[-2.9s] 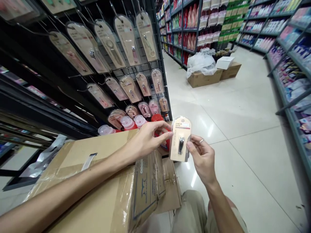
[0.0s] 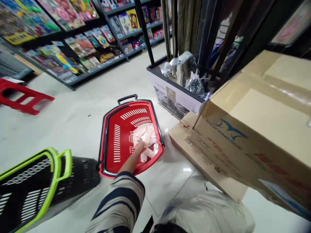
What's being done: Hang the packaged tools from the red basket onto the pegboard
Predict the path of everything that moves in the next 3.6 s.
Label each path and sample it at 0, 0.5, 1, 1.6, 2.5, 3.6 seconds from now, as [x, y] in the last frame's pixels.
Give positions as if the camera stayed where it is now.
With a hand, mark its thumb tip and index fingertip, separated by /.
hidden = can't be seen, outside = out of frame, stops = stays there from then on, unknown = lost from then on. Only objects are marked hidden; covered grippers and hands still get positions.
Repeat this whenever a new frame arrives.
pink manicure tool pack: [141, 138] [145, 133] [188, 114] hidden hidden hidden
left hand: [151, 145]/[148, 142] [151, 135]/[147, 135] [199, 82]/[189, 94] unknown

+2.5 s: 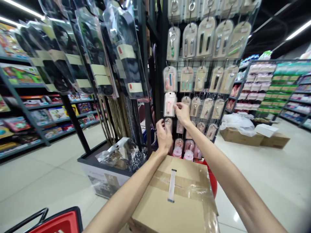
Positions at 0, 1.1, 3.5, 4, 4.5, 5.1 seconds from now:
beige pack with long silver nail clipper: hidden hidden hidden outside [240, 163] [230, 156]
left hand: [168, 124]/[166, 118] [182, 134]/[182, 127] unknown

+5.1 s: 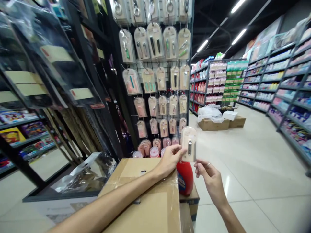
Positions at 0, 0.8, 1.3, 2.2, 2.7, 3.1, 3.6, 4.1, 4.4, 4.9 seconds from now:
beige pack with long silver nail clipper: [189, 144] [184, 141] [179, 138] [181, 138] [198, 158] [202, 159] [198, 160] [197, 156] [197, 159] [196, 157]
left hand: [188, 147]/[186, 154] [184, 144]/[183, 150] [181, 141]/[179, 147] [181, 142]/[180, 148] [198, 162]/[194, 167] [198, 163]/[196, 169] [196, 159]/[195, 163] [196, 157]/[194, 160] [195, 159]/[194, 163] [194, 156]/[194, 159]
right hand: [199, 163]/[196, 159] [202, 164]/[195, 162] [202, 164]/[195, 164] [199, 167]/[193, 166] [202, 167]/[198, 162] [209, 167]/[207, 165] [207, 167]/[203, 163] [206, 164]/[202, 161] [205, 165]/[203, 159] [203, 163]/[201, 160]

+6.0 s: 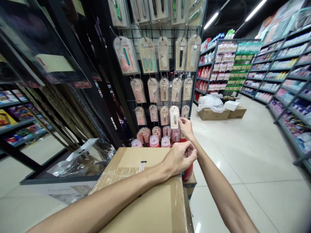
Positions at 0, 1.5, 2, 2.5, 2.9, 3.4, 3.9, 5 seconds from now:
pack with green nail clipper: hidden hidden outside outside [200, 131] [189, 124] [256, 114] [185, 129]
left hand: [195, 151]/[194, 156] outside outside outside [195, 136]/[193, 134] [187, 135]/[188, 135] [211, 191]/[208, 191] [181, 137]/[185, 141]

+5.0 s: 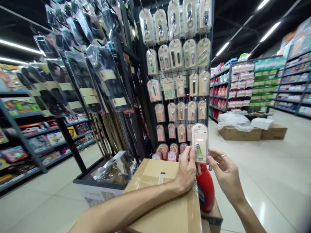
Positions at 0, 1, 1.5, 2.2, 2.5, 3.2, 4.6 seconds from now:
pack with green nail clipper: [200, 144] [222, 102] outside outside [125, 5] [103, 34] outside
left hand: [196, 150]/[200, 155] [221, 98]/[222, 117] outside outside outside/[122, 32] outside/[86, 49] unknown
right hand: [208, 158]/[208, 151] [237, 95]/[229, 112] outside outside/[204, 7] outside/[137, 14] outside/[105, 36] unknown

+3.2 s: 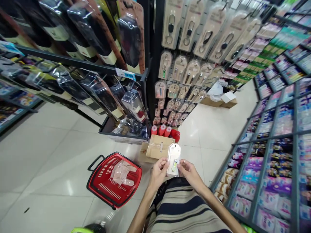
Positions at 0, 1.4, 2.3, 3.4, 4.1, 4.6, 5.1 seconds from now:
pack with green nail clipper: [173, 160] [192, 160] [144, 204] [180, 204] [231, 198] [220, 195] [195, 205]
left hand: [170, 162]/[171, 163] [188, 175]/[187, 172] [140, 226]/[142, 207] [183, 227]/[176, 212] [243, 214]/[234, 218] [226, 209]/[219, 215] [191, 216]/[188, 218]
right hand: [178, 165]/[177, 166] [201, 165]/[198, 167] [153, 225]/[151, 211] [197, 220]/[189, 213] [245, 201]/[237, 202] [229, 198]/[225, 200] [201, 220]/[195, 220]

